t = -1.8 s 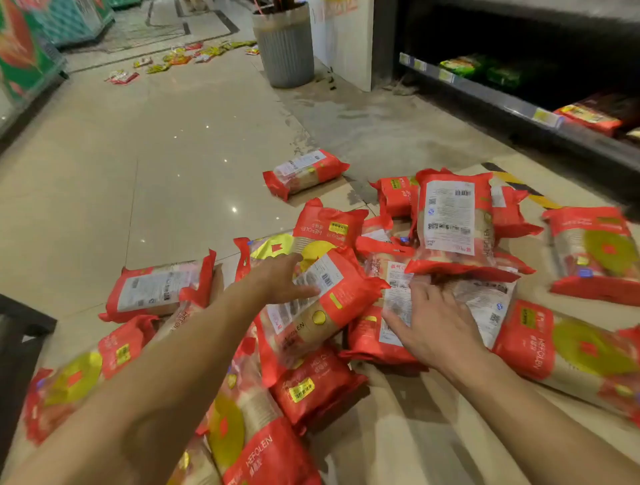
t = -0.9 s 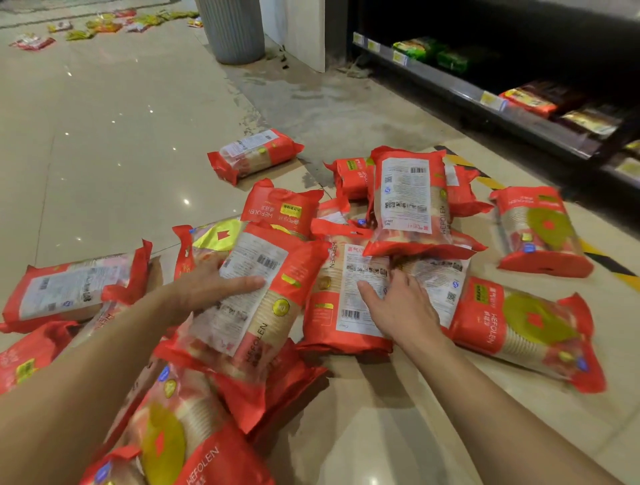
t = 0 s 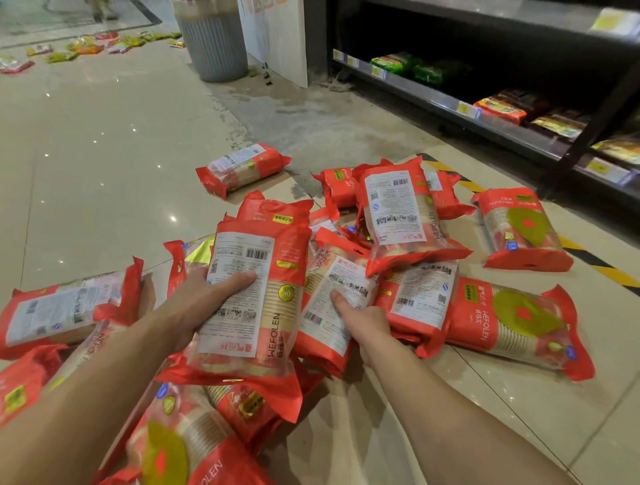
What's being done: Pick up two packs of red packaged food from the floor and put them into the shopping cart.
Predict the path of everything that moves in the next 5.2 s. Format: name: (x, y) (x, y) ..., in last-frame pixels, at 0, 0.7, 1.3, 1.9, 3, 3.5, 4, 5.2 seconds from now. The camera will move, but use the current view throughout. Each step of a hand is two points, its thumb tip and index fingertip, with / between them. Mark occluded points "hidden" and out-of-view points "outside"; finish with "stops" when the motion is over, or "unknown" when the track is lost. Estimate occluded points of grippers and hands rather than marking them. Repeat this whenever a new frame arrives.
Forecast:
red pack of paper cups: (250, 298) (231, 295) (298, 243) hidden hidden hidden hidden hidden
red pack of paper cups: (333, 303) (331, 298) (431, 244) hidden hidden hidden hidden hidden
left hand: (256, 276)/(252, 268) (238, 265)/(237, 265) (310, 212)/(300, 209) unknown
right hand: (327, 286)/(346, 308) (328, 290)/(352, 285) (427, 240)/(445, 231) unknown

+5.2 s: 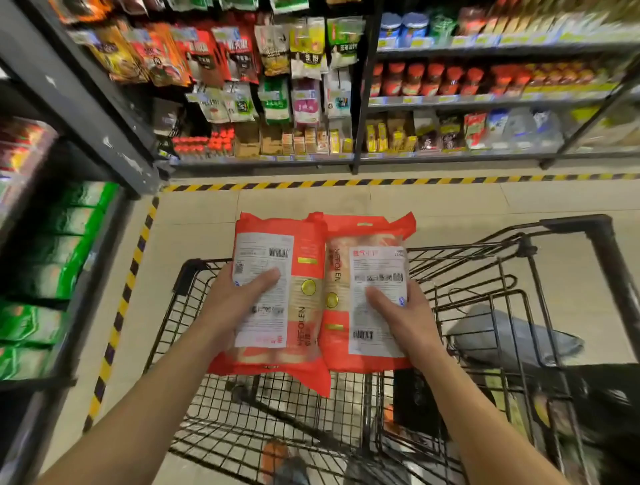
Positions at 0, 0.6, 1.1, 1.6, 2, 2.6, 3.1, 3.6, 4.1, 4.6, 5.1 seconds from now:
red pack of paper cups: (277, 297) (306, 352) (316, 350) (327, 349) (343, 337) (342, 346) (342, 346) hidden hidden hidden hidden
red pack of paper cups: (366, 295) (379, 360) (376, 354) (381, 348) (394, 336) (404, 361) (404, 361) hidden hidden hidden hidden
left hand: (280, 272)/(267, 264) (314, 333)/(297, 324) (323, 338)/(309, 333) (335, 336)/(318, 333) (350, 321)/(320, 317) (324, 292)/(294, 267) (110, 232)/(38, 164) unknown
right hand: (367, 293)/(382, 283) (377, 353)/(393, 348) (374, 351)/(389, 348) (379, 345)/(393, 342) (395, 331)/(422, 320) (382, 306)/(414, 280) (240, 214)/(302, 124) unknown

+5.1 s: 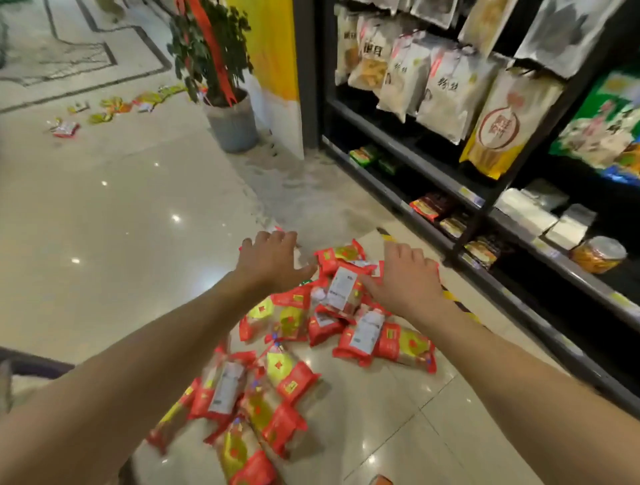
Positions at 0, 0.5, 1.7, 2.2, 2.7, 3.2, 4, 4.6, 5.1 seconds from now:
red pack of paper cups: (222, 388) (222, 388) (222, 388) (226, 387) (226, 378) (239, 343) (266, 148) hidden hidden
red pack of paper cups: (287, 372) (287, 372) (283, 378) (279, 378) (277, 369) (285, 339) (426, 118) hidden hidden
left hand: (315, 264)/(291, 236) (274, 331)/(256, 312) (254, 367)/(236, 356) (233, 381)/(206, 368) (233, 376)/(212, 373) (244, 341)/(228, 338) (279, 103)/(251, 109) unknown
right hand: (359, 270)/(390, 244) (300, 330)/(318, 307) (271, 370)/(291, 354) (268, 371)/(286, 361) (271, 364)/(286, 349) (280, 328)/(295, 322) (438, 74)/(476, 101) unknown

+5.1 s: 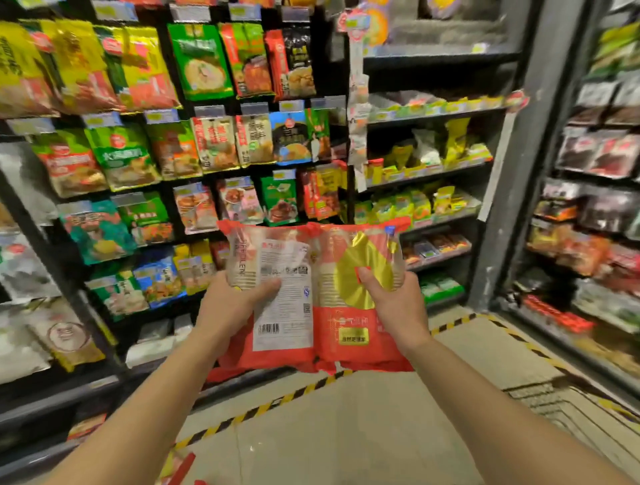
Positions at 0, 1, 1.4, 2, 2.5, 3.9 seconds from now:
red pack of paper cups: (270, 300) (611, 340) outside outside outside outside
red pack of paper cups: (360, 297) outside outside outside outside outside
left hand: (282, 285)/(264, 280) (628, 343)/(599, 333) outside outside outside (573, 297)/(540, 270)
right hand: (360, 265)/(384, 275) outside outside outside outside outside

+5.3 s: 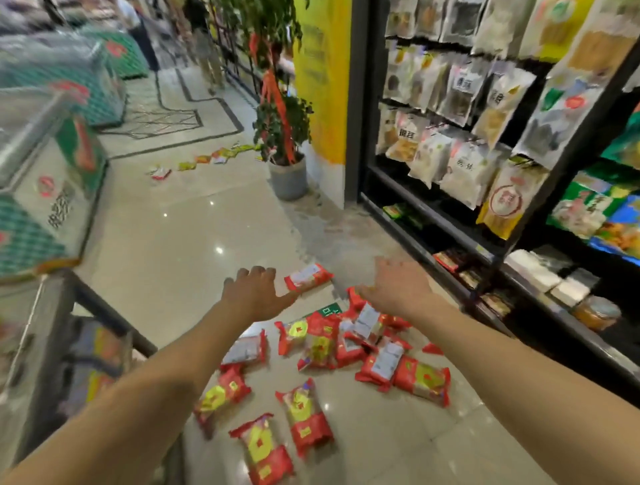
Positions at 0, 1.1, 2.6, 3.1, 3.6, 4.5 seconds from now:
red pack of paper cups: (262, 450) (262, 450) (263, 459) (264, 436) (274, 395) (490, 367)
red pack of paper cups: (305, 417) (305, 417) (298, 421) (298, 413) (319, 377) outside
left hand: (298, 290)/(270, 268) (270, 412)/(254, 403) (261, 442)/(247, 459) (263, 415)/(255, 418) (272, 372)/(263, 370) (508, 298)/(454, 281)
right hand: (353, 283)/(378, 262) (297, 400)/(309, 384) (291, 411)/(306, 403) (291, 402)/(304, 394) (315, 364)/(329, 358) outside

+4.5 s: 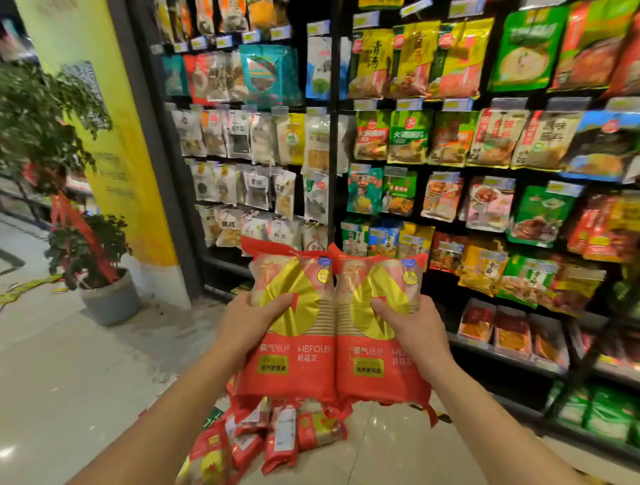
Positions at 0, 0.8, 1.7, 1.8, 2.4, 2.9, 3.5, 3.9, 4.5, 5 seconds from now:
red pack of paper cups: (290, 325) outside hidden hidden outside outside outside outside hidden hidden
red pack of paper cups: (380, 328) outside hidden hidden hidden hidden hidden hidden hidden hidden
left hand: (298, 294)/(276, 301) outside unknown
right hand: (371, 299)/(392, 301) outside unknown

